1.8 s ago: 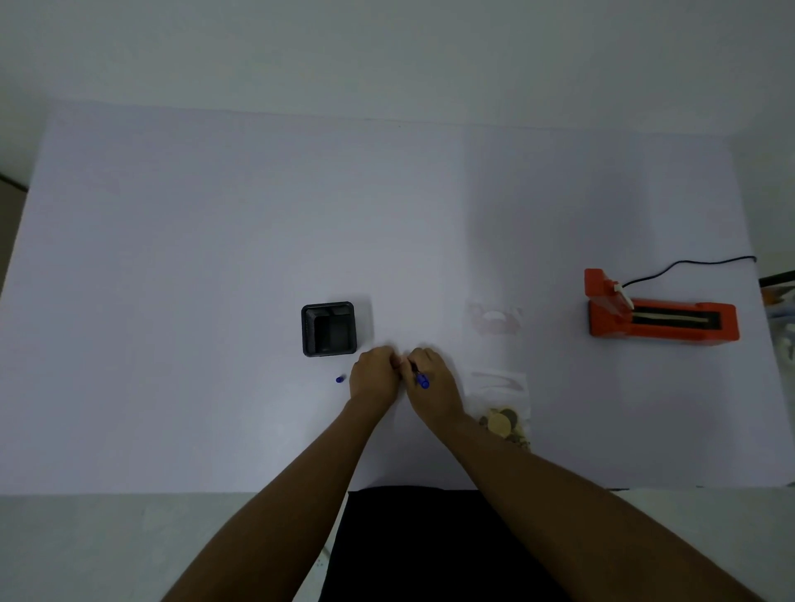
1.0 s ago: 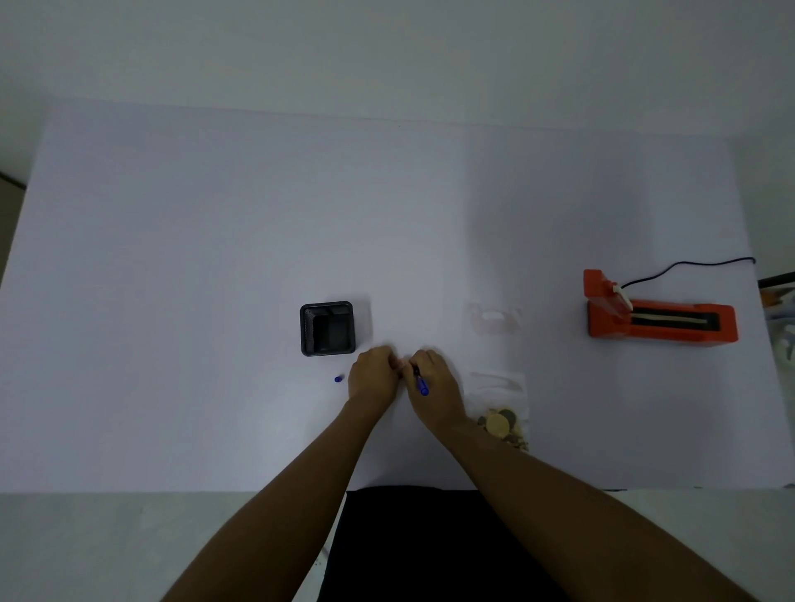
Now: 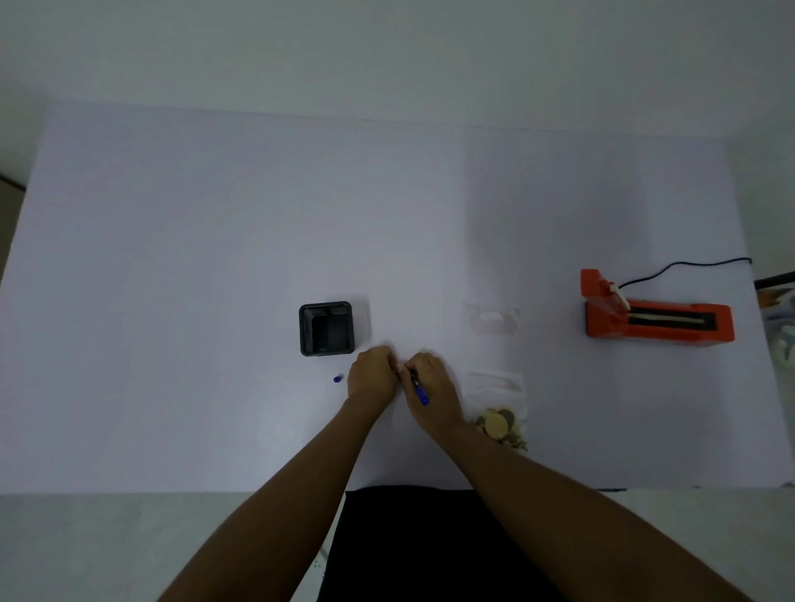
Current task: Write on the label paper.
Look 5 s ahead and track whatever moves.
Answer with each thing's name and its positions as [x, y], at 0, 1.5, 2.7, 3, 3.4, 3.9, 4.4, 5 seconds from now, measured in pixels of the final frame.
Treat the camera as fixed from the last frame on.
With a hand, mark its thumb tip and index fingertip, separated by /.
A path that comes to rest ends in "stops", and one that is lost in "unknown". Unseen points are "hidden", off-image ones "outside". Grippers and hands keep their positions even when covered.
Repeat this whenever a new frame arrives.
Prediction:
blue marker pen: [419, 387] [420, 396] [421, 393] [422, 399] [432, 395] [439, 371] [472, 350] [485, 360]
blue marker cap: [338, 379] [338, 379] [338, 379] [338, 379] [343, 378] [350, 378] [385, 358] [418, 373]
left hand: [385, 367]/[392, 371] [385, 370]/[393, 372] [395, 368]/[394, 371] [384, 370]/[392, 372] [377, 378]/[369, 383] [336, 379]/[346, 383] [371, 366]/[379, 354] [404, 377]/[414, 370]
right hand: [406, 366]/[409, 377] [407, 373]/[411, 382] [410, 369]/[411, 381] [403, 372]/[403, 380] [410, 369]/[412, 379] [420, 349]/[403, 357] [467, 316]/[434, 347] [479, 327]/[443, 363]

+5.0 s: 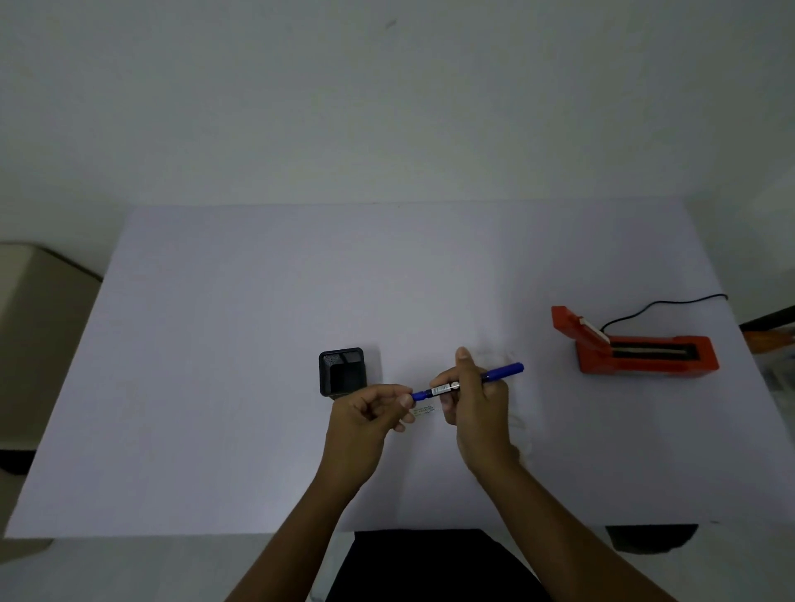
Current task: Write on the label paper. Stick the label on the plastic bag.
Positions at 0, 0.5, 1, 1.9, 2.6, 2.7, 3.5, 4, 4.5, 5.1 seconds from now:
blue marker pen: [470, 381] [429, 361] [334, 378] [336, 266] stops
blue marker cap: [416, 397] [380, 365] [313, 370] [326, 251] stops
black mesh pen holder: [343, 371] [343, 371] [343, 371] [341, 270] stops
small white label: [425, 411] [425, 411] [425, 411] [425, 411] [425, 411] [425, 411] hidden hidden [422, 348] [389, 270]
white label backing paper: hidden hidden hidden hidden hidden hidden hidden hidden [422, 346] [383, 266]
left hand: [403, 397]/[411, 392] [361, 365]/[371, 368] [300, 360]/[306, 368] [321, 262]/[333, 269] [402, 395]/[400, 389] [414, 408]/[412, 401] [431, 409]/[424, 412] [423, 405]/[422, 413] [403, 340]/[418, 346] [370, 284]/[375, 257]
right hand: [460, 353]/[433, 383] [419, 339]/[395, 360] [369, 376]/[366, 384] [355, 278]/[351, 284] [445, 388]/[438, 381] [454, 407]/[446, 395] [461, 433]/[455, 414] [445, 424]/[440, 408] [438, 355]/[434, 339] [396, 274]/[396, 254]

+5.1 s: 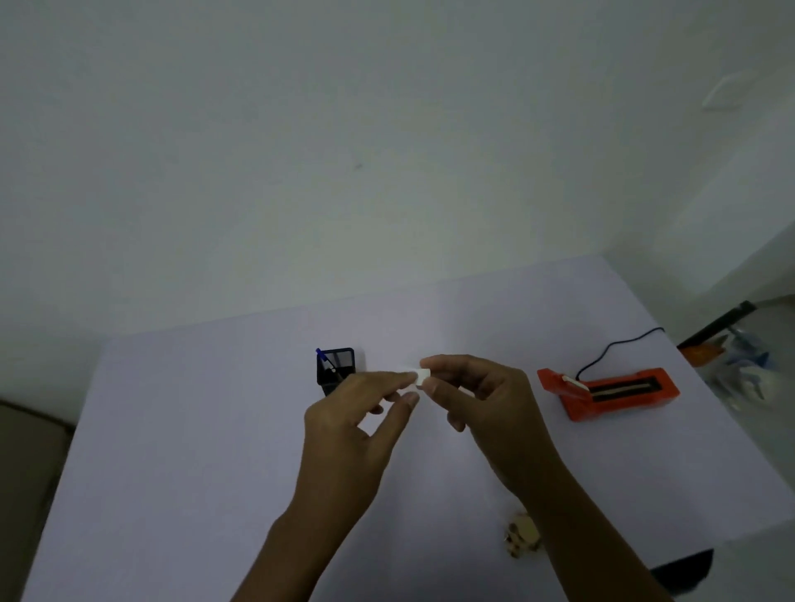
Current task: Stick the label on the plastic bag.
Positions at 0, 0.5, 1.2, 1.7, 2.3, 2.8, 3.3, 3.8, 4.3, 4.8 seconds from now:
small white label: [417, 379] [406, 380] [399, 394] [404, 402] [401, 517] [428, 486] [477, 469] [465, 480] [430, 518] [440, 489]
white label backing paper: [417, 379] [408, 377] [401, 389] [402, 404] [377, 483] [379, 482] [456, 479] hidden hidden hidden
left hand: [414, 398]/[410, 373] [397, 395]/[399, 369] [381, 392]/[397, 379] [382, 398]/[400, 400] [356, 486]/[367, 476] [383, 498]/[389, 486] [459, 487]/[464, 488] [398, 520]/[387, 508] [399, 523]/[400, 525] [427, 503]/[428, 501]
right hand: [428, 383]/[423, 366] [418, 384]/[405, 363] [412, 397]/[401, 374] [413, 399]/[408, 388] [411, 520]/[407, 517] [417, 491]/[416, 474] [474, 471]/[469, 468] [468, 487]/[461, 489] [432, 522]/[437, 516] [444, 480]/[443, 493]

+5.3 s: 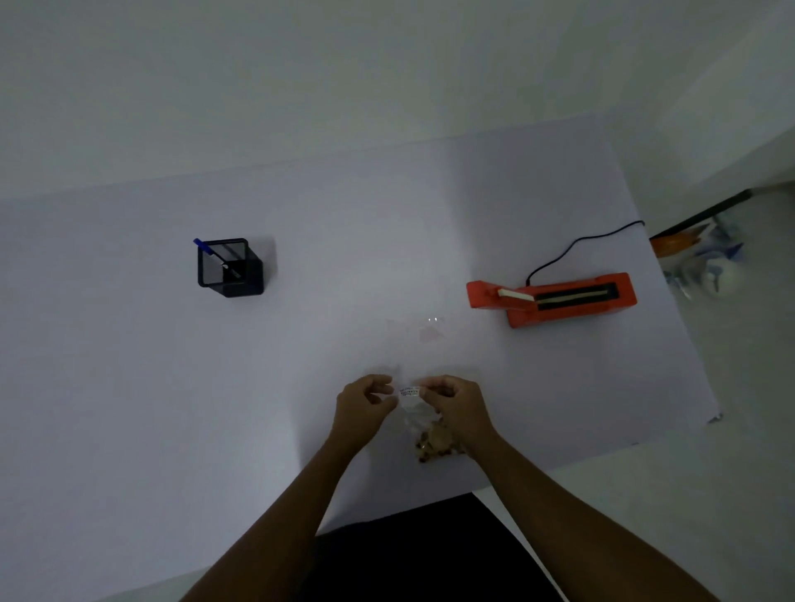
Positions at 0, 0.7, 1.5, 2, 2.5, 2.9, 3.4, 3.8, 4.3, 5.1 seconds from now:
small white label: [409, 392] [430, 367] [428, 377] [431, 388] [431, 387] [434, 386] [430, 387] [433, 387] [435, 391] [403, 330]
clear plastic bag of coins: [432, 425] [432, 425] [432, 425] [432, 425] [432, 425] [432, 425] [432, 425] [432, 425] [432, 425] [405, 349]
left hand: [397, 398]/[392, 382] [418, 376]/[417, 372] [418, 382]/[423, 383] [427, 387]/[425, 390] [425, 385]/[425, 391] [425, 384]/[412, 389] [425, 383]/[412, 389] [423, 383]/[412, 389] [404, 390]/[410, 392] [393, 374]/[379, 374]
right hand: [421, 391]/[421, 388] [435, 372]/[433, 371] [431, 380]/[434, 382] [437, 389]/[441, 396] [433, 387]/[448, 400] [440, 387]/[463, 394] [432, 379]/[462, 393] [437, 380]/[465, 392] [452, 379]/[469, 400] [431, 371]/[430, 367]

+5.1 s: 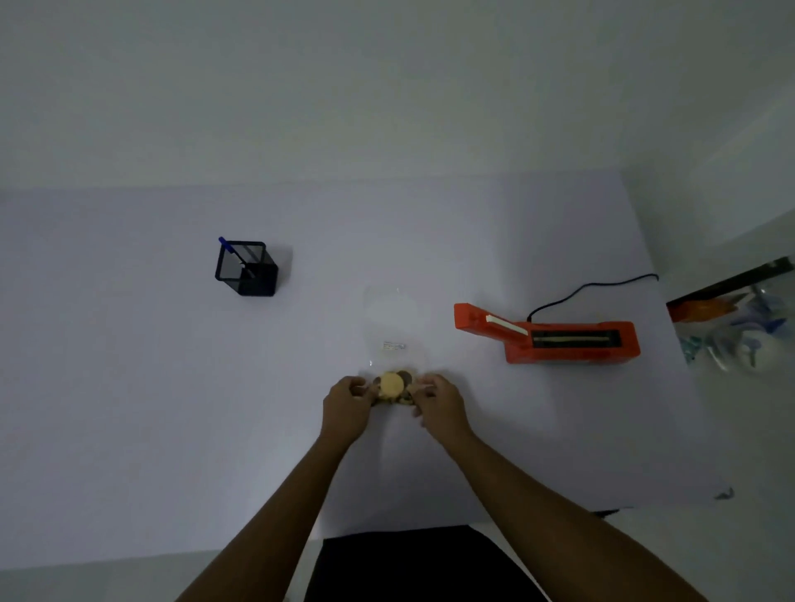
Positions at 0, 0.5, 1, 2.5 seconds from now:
small white label: [395, 346] [381, 297] stops
clear plastic bag of coins: [394, 365] [380, 315] [380, 319] [439, 299]
orange heat sealer: [570, 341] [570, 341] [570, 341] [562, 264]
left hand: [377, 386]/[365, 385] [364, 342]/[360, 341] [389, 348]/[392, 348] [577, 237]/[525, 257]
right hand: [415, 390]/[416, 386] [402, 345]/[410, 335] [453, 379]/[454, 370] [615, 295]/[614, 275]

